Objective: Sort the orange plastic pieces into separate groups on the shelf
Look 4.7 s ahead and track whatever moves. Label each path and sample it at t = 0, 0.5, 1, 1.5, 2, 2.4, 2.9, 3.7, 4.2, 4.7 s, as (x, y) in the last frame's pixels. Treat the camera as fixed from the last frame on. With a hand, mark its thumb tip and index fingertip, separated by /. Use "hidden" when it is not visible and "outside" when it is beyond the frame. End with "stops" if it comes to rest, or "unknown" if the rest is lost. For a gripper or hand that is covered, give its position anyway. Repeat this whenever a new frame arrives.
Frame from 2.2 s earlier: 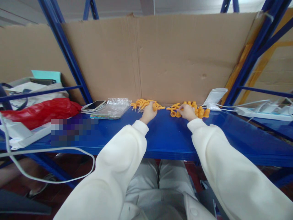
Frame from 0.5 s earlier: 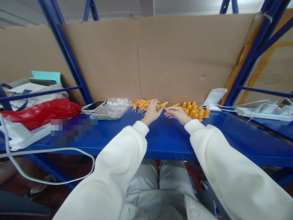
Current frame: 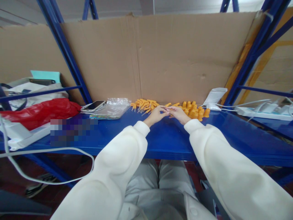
orange T-handle corkscrew: (163, 111) (156, 102) (155, 106) hidden hidden hidden hidden hidden hidden hidden
orange T-handle corkscrew: (171, 109) (171, 109) (166, 111) (162, 110) (168, 115) (166, 113) (155, 101) stops
orange plastic cap: hidden hidden (172, 113) (173, 107) (174, 106) (174, 106) (170, 101) (169, 103) (169, 102) (167, 105)
left hand: (168, 113)/(168, 114) (156, 106)/(157, 107) (156, 111)/(154, 109) unknown
right hand: (165, 110)/(164, 110) (171, 115)/(168, 112) (171, 116)/(169, 114) (171, 108)/(169, 107) (169, 105)/(170, 105) (169, 103)/(168, 100) (172, 98)/(173, 100) (169, 101)/(172, 104) (170, 106)/(168, 100) (167, 106)/(168, 103)

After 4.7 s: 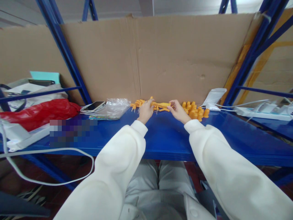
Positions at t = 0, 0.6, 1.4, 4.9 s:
orange plastic cap: (167, 105) (167, 107) (173, 109) hidden
right hand: (166, 106)/(167, 103) (167, 106)/(165, 102) (171, 111)/(170, 106) (176, 105)/(175, 104)

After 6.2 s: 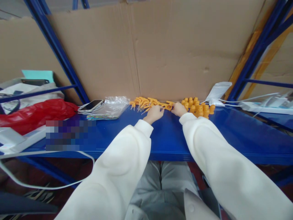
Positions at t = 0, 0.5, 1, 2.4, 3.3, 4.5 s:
orange T-handle corkscrew: (169, 103) (165, 93) (153, 100) (151, 101) (151, 101) (152, 103)
orange plastic cap: (174, 105) (174, 94) (165, 99) (165, 101) (165, 102) (172, 106)
left hand: (162, 110)/(163, 110) (161, 106)/(161, 94) (153, 103)/(154, 98) (151, 105)/(151, 98) (151, 105)/(151, 99) (151, 108)/(152, 101)
right hand: (172, 109)/(171, 107) (174, 96)/(168, 92) (166, 99)/(165, 94) (166, 105)/(164, 97) (165, 101)/(165, 100) (168, 109)/(168, 106)

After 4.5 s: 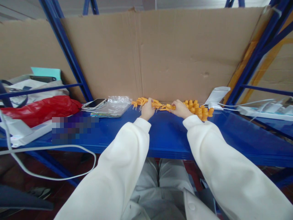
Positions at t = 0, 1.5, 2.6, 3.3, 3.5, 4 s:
orange T-handle corkscrew: hidden (165, 108) (158, 100) (166, 106) (166, 106) (167, 92)
orange plastic cap: (173, 110) (173, 110) (163, 102) (173, 107) (172, 108) (174, 95)
left hand: (153, 108)/(154, 102) (154, 108)/(155, 101) (150, 104)/(151, 94) (152, 106)/(153, 98) (152, 106)/(154, 99) (155, 109)/(155, 99)
right hand: (169, 110)/(169, 107) (173, 102)/(172, 104) (161, 100)/(159, 98) (168, 111)/(168, 108) (170, 111)/(169, 107) (172, 99)/(167, 94)

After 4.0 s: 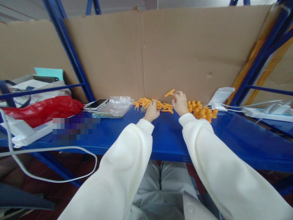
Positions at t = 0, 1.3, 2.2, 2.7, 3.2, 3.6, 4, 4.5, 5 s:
orange T-handle corkscrew: (170, 93) (159, 105) (159, 105) (159, 105) (159, 107) (158, 108) (159, 108) (161, 110) (161, 106)
orange plastic cap: (176, 96) (171, 103) (170, 104) (170, 105) (173, 109) (177, 111) (178, 114) hidden hidden
left hand: (157, 109)/(157, 100) (157, 108)/(159, 103) (158, 108)/(160, 103) (157, 109)/(159, 103) (155, 109)/(158, 105) (157, 110)/(158, 106) (156, 110)/(159, 106) (157, 110)/(161, 107) (157, 107)/(161, 101)
right hand: (174, 99)/(170, 95) (172, 104)/(169, 101) (172, 100)/(171, 102) (171, 102)/(170, 101) (170, 111)/(169, 107) (176, 113)/(175, 109) (178, 110)/(176, 106) (167, 113)/(165, 112) (166, 110)/(166, 113)

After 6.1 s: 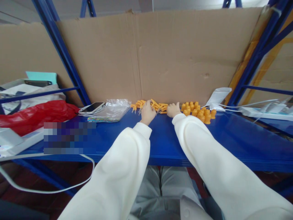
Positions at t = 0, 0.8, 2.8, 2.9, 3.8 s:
left hand: (152, 109)/(153, 101) (155, 112)/(156, 107) (188, 116)/(182, 104) (187, 115)/(183, 104) (168, 116)/(170, 110)
right hand: (168, 109)/(167, 107) (177, 106)/(176, 106) unknown

